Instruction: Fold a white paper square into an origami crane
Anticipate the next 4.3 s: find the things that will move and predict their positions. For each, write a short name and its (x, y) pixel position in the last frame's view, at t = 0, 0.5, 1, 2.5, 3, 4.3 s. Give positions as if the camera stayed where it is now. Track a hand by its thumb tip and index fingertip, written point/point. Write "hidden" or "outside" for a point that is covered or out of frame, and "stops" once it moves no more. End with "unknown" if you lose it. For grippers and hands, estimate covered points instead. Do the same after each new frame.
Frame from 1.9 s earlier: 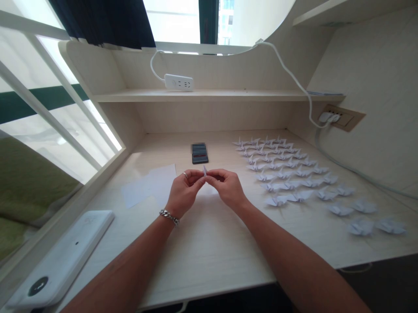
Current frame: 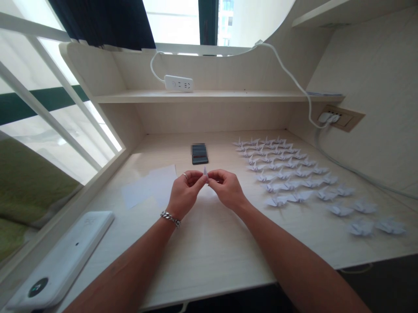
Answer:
right hand: (207, 180)/(205, 176) (205, 177)/(207, 177) (206, 176)/(208, 173) (203, 180)/(209, 177) (205, 182)/(210, 176) (204, 188)/(211, 180)

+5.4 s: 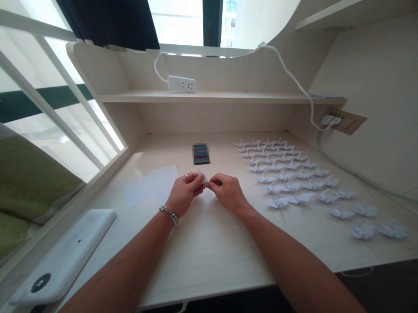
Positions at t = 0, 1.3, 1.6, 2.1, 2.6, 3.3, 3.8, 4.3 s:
white origami crane: (202, 179) (203, 177) (205, 178) (206, 180) (207, 182) (208, 184) (207, 188) (207, 189)
left hand: (207, 175)/(204, 181) (205, 175)/(207, 177) (208, 177)/(209, 179) (208, 178)/(206, 180) (209, 179)/(208, 179) (212, 179)/(209, 182) (212, 183)/(212, 186) (212, 187)/(208, 192)
right hand: (206, 182)/(209, 186) (206, 179)/(204, 180) (208, 178)/(207, 175) (209, 179)/(209, 175) (210, 179)/(214, 178) (212, 182)/(209, 181) (212, 183)/(209, 186) (211, 185)/(210, 189)

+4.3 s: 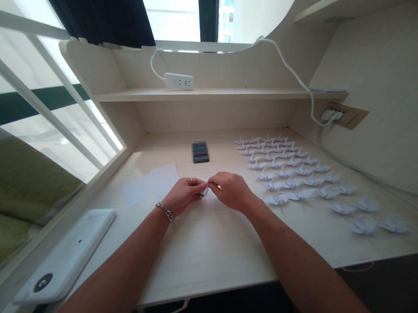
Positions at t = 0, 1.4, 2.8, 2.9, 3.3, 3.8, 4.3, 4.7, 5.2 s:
white origami crane: (206, 188) (205, 179) stops
left hand: (211, 185)/(207, 191) (208, 175)/(206, 179) (208, 176)/(204, 172) (208, 176)/(204, 172) (209, 178)/(206, 175) (208, 179)/(202, 178) (208, 178)/(206, 179) (208, 177)/(207, 181) (207, 179)/(205, 174)
right hand: (210, 184)/(209, 187) (208, 176)/(208, 181) (209, 177)/(209, 182) (210, 177)/(209, 182) (210, 171)/(210, 173) (210, 171)/(210, 174) (209, 175)/(206, 176) (210, 177)/(205, 179) (212, 177)/(209, 176)

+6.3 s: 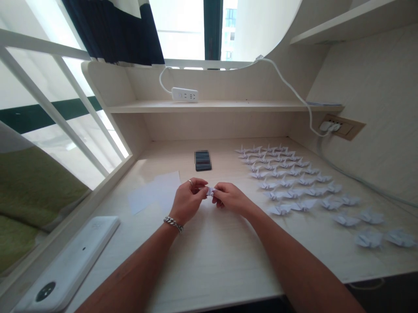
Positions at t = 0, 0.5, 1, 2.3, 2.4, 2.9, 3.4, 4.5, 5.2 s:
white origami crane: (210, 191) (210, 193) (210, 191) (212, 188) (212, 188) (212, 185) (212, 184) (210, 180) (215, 180)
left hand: (210, 188)/(207, 185) (212, 192)/(209, 199) (213, 188)/(209, 198) (211, 184)/(212, 195) (212, 186)/(209, 196) (210, 182)/(210, 193) (209, 180)/(209, 192) (209, 179)/(204, 189) (206, 176)/(201, 187)
right hand: (212, 193)/(213, 198) (210, 193)/(214, 199) (210, 189)/(215, 197) (215, 185)/(219, 191) (214, 186)/(218, 193) (215, 182)/(217, 192) (218, 180)/(219, 191) (230, 166)/(231, 186) (222, 174)/(226, 181)

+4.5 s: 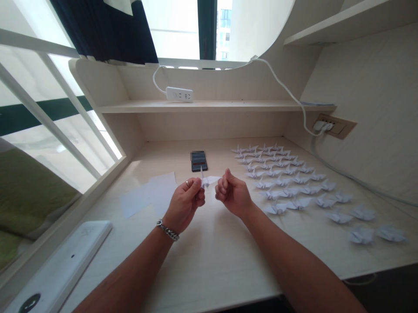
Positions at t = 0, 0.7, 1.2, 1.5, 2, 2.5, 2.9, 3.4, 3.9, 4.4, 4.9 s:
white origami crane: (206, 182) (210, 181) (213, 181) (209, 173) (216, 176) (253, 194) (312, 227) (314, 216) (312, 216) stops
left hand: (204, 180)/(200, 191) (201, 178)/(197, 189) (204, 180)/(201, 193) (201, 177)/(199, 188) (211, 186)/(210, 190) (222, 197)/(219, 202) (225, 202)/(220, 204) stops
right hand: (226, 167)/(227, 187) (217, 175)/(222, 182) (218, 174)/(221, 182) (225, 167)/(225, 178) (220, 179)/(219, 180) (260, 198)/(258, 198) (321, 227)/(319, 228) (323, 219)/(319, 220) (320, 219)/(318, 220) stops

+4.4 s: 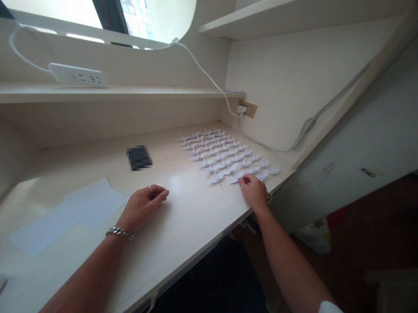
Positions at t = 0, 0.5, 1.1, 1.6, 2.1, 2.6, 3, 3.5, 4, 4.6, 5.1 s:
white paper square: (44, 228) (44, 228) (44, 228) (44, 228) (44, 228) (64, 216) (92, 205) (116, 208) (134, 206) (132, 203) (129, 201)
left hand: (169, 191)/(166, 196) (169, 192)/(167, 196) (169, 193)/(167, 197) (146, 192)/(145, 195) (86, 214)/(78, 211) (99, 219)/(83, 216) (99, 219)/(87, 214) (117, 213)/(110, 200) (114, 204)/(106, 205) (125, 206)/(118, 203) (121, 205)/(114, 201)
right hand: (241, 179)/(241, 179) (240, 179)/(241, 179) (237, 185)/(242, 188) (164, 192)/(166, 195) (134, 187)/(139, 191) (131, 195)/(134, 199) (136, 194)/(139, 198) (131, 197)/(133, 187) (149, 194)/(151, 196) (151, 197)/(152, 196) (152, 199)/(153, 193)

